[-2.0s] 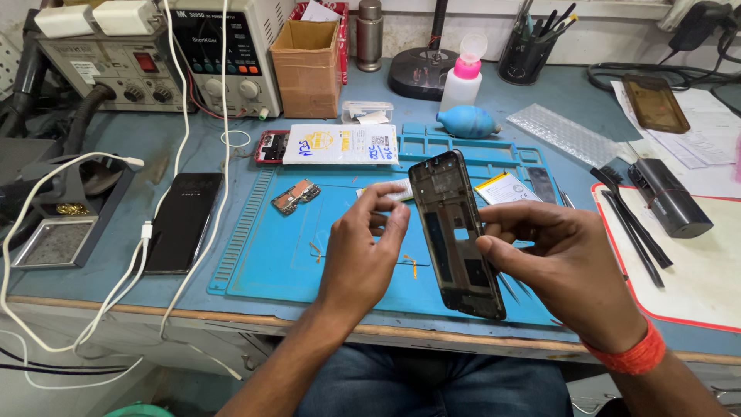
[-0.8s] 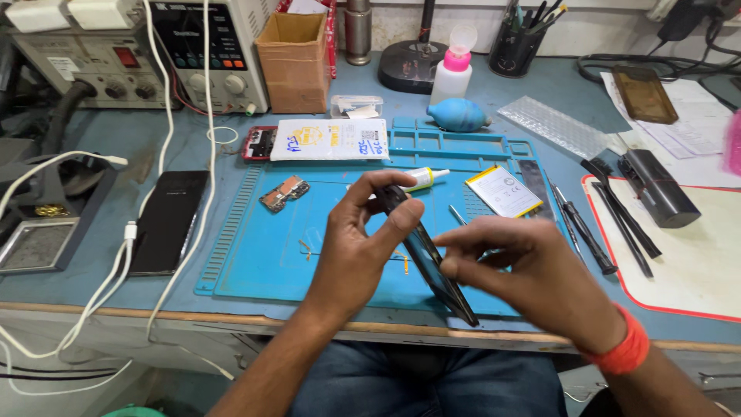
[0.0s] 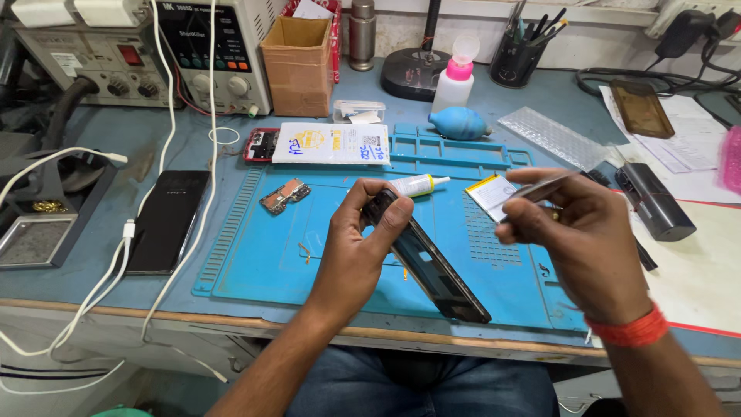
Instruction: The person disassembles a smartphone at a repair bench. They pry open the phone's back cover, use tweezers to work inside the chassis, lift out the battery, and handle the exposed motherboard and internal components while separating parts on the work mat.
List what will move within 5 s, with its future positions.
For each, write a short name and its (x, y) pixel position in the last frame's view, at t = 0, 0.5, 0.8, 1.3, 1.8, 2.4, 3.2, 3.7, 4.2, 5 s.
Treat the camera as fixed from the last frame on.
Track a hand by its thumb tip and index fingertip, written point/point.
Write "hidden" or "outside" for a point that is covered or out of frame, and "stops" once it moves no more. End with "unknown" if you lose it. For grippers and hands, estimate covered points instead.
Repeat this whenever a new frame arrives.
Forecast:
metal tweezers: (538, 191) (529, 266) (526, 269) (514, 274) (501, 255) (509, 266) (516, 270) (535, 262) (539, 260) (531, 269)
left hand: (409, 204)/(405, 209) (400, 200)/(396, 209) (406, 201)/(402, 209) (400, 199)/(396, 209) (395, 198)/(394, 208) (396, 198)/(395, 207) (403, 202)/(399, 209) (419, 211)/(404, 208) (426, 214)/(408, 206) (444, 225)/(414, 207)
right hand: (518, 208)/(514, 180) (496, 254)/(502, 245) (494, 257)/(501, 246) (482, 259)/(493, 255) (480, 247)/(484, 240) (481, 256)/(488, 249) (493, 261)/(499, 249) (513, 254)/(515, 245) (509, 252)/(512, 246) (456, 272)/(464, 246)

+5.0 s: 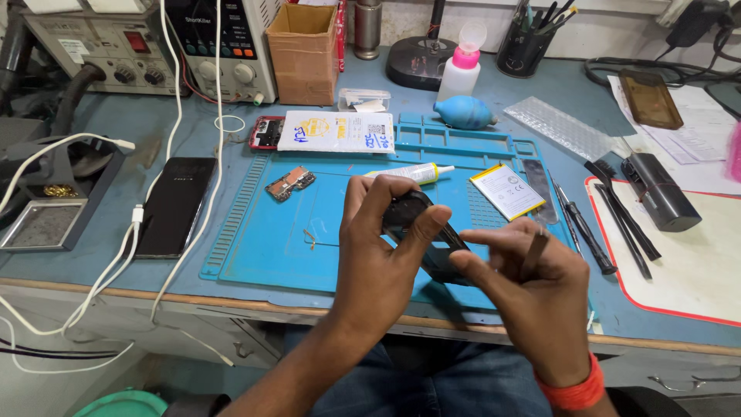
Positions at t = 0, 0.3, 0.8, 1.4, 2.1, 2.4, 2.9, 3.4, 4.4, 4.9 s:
black smartphone chassis: (435, 241) (440, 241) (447, 246) (440, 244) (442, 247) (443, 245) (445, 249) stops
metal tweezers: (534, 257) (530, 267) (504, 244) (534, 260) (521, 276) (533, 265) (510, 256) (515, 249) (534, 232) (559, 228)
left hand: (448, 213)/(418, 195) (459, 222)/(423, 203) (465, 231)/(432, 206) (462, 224)/(428, 202) (459, 231)/(426, 213) (460, 231)/(426, 208) (467, 237)/(431, 213) (474, 248)/(440, 224) (477, 249)/(445, 225) (465, 234)/(434, 212)
right hand: (459, 260)/(468, 234) (465, 251)/(471, 240) (471, 259)/(475, 258) (473, 258)/(478, 246) (464, 259)/(475, 245) (469, 258)/(479, 244) (471, 263)/(485, 250) (477, 265)/(481, 264) (495, 260)/(490, 262) (516, 263)/(507, 260)

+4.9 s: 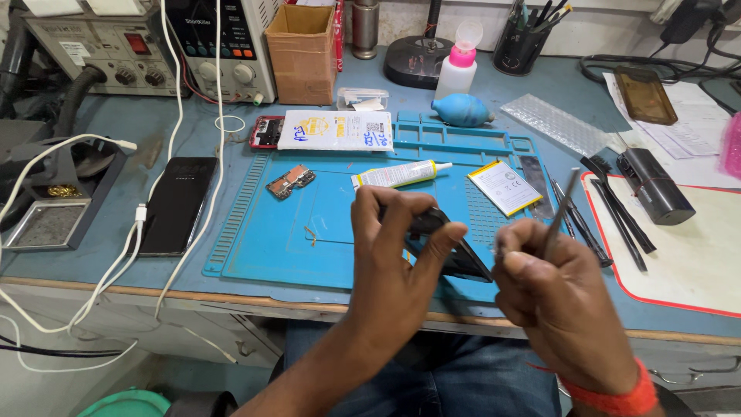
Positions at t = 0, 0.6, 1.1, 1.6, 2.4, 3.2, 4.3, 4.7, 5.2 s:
black smartphone chassis: (447, 244) (441, 247) (446, 259) (435, 247) (440, 260) (351, 201) (355, 211) (352, 222) (358, 217)
metal tweezers: (556, 222) (561, 204) (553, 210) (540, 211) (500, 211) (435, 232) (437, 209) (432, 229) (456, 228)
left hand: (464, 229)/(433, 208) (409, 183)/(410, 195) (392, 181)/(409, 193) (398, 174)/(407, 190) (427, 198)/(420, 201) (310, 128)/(318, 142) (328, 143)/(331, 160) (328, 154)/(340, 163) (348, 150)/(355, 154)
right hand: (514, 258)/(505, 255) (523, 229)/(520, 218) (499, 230)/(492, 224) (493, 224)/(495, 224) (452, 237)/(450, 240) (418, 247)/(417, 235) (421, 230)/(421, 218) (422, 246)/(427, 238) (445, 238)/(449, 224)

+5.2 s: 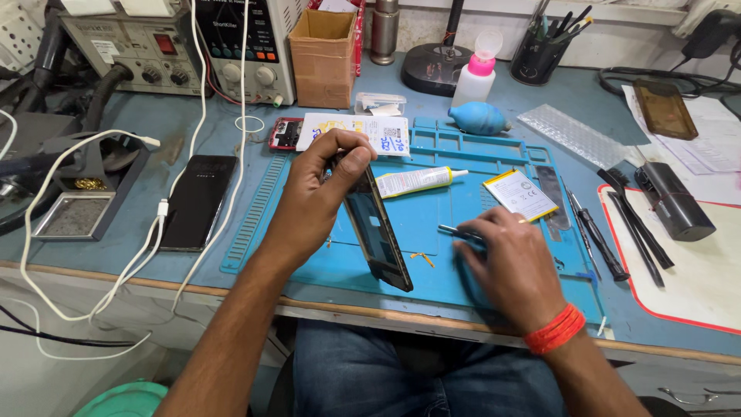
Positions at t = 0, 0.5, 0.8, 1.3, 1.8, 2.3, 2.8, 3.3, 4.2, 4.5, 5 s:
black smartphone chassis: (373, 220) (375, 213) (447, 181) (474, 176) (470, 181) (470, 181) (408, 159) (349, 191) (350, 199) (376, 217) (370, 222)
metal tweezers: (469, 235) (445, 234) stops
small orange flex cable: (329, 242) (329, 242) (328, 237) (359, 240) (392, 242) stops
left hand: (365, 154)/(372, 158) (362, 150)/(367, 150) (327, 231)/(332, 216) (349, 226)/(348, 218) (367, 260)/(382, 252) (354, 238)/(365, 226) (402, 151)/(354, 98) (341, 151)/(325, 115) (347, 161)/(329, 121) (379, 179)/(364, 136) (373, 185)/(362, 146)
right hand: (456, 244)/(462, 231) (411, 259)/(410, 237) (477, 210)/(462, 210) (501, 204)/(484, 203) (498, 209)/(481, 210) (498, 209)/(483, 208) (435, 212)/(430, 196) (435, 255)/(437, 248) (427, 263)/(434, 259) (425, 268)/(435, 262) (419, 272)/(405, 260)

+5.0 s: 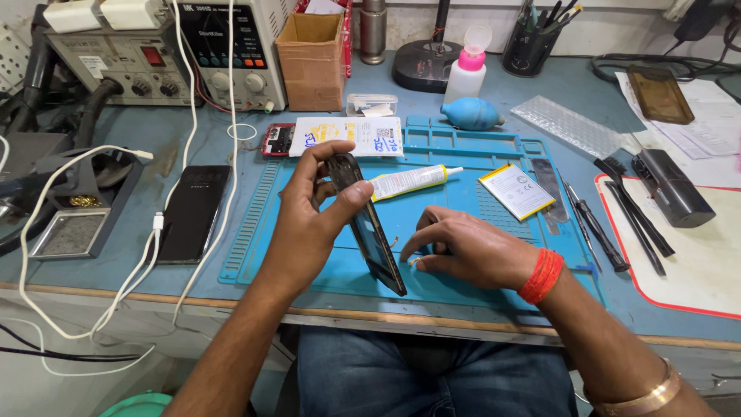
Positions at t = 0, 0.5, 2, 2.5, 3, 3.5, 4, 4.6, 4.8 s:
black smartphone chassis: (367, 225) (374, 229) (419, 237) (420, 237) (418, 238) (419, 238) (417, 235) (426, 240) (428, 243)
small orange flex cable: (415, 262) hidden hidden (424, 204) (423, 200) (421, 202) (419, 203) (431, 212) (433, 216)
left hand: (368, 187)/(354, 149) (374, 191)/(363, 153) (433, 194)/(440, 154) (415, 230)/(429, 150) (424, 230)/(428, 152) (428, 230)/(430, 150) (428, 232)/(425, 149) (440, 238)/(437, 147) (438, 244)/(441, 149)
right hand: (419, 271)/(405, 260) (429, 250)/(422, 246) (462, 212)/(458, 213) (435, 208)/(431, 203) (433, 202)/(429, 204) (429, 205)/(426, 205) (453, 198)/(446, 175) (454, 220)/(447, 206) (454, 223)/(448, 212)

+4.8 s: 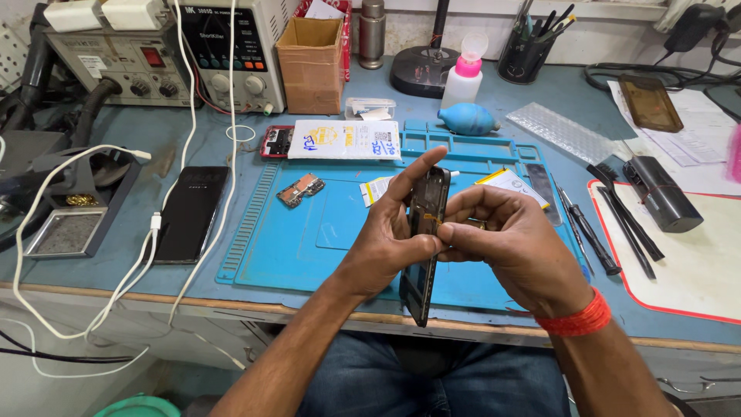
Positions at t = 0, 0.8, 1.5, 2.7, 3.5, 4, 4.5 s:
small orange flex cable: (430, 219) (427, 215) (438, 218) (445, 220) (437, 217) (442, 222) (442, 221)
left hand: (435, 247)/(438, 153) (432, 249)/(438, 148) (445, 260)/(441, 150) (452, 248)/(444, 154) (442, 244)/(445, 155) (446, 252)/(447, 157) (441, 250)/(449, 157)
right hand: (450, 226)/(444, 215) (445, 238)/(441, 218) (455, 235)/(441, 206) (458, 225)/(453, 212) (451, 223)/(450, 200) (462, 228)/(455, 215) (457, 229)/(454, 216)

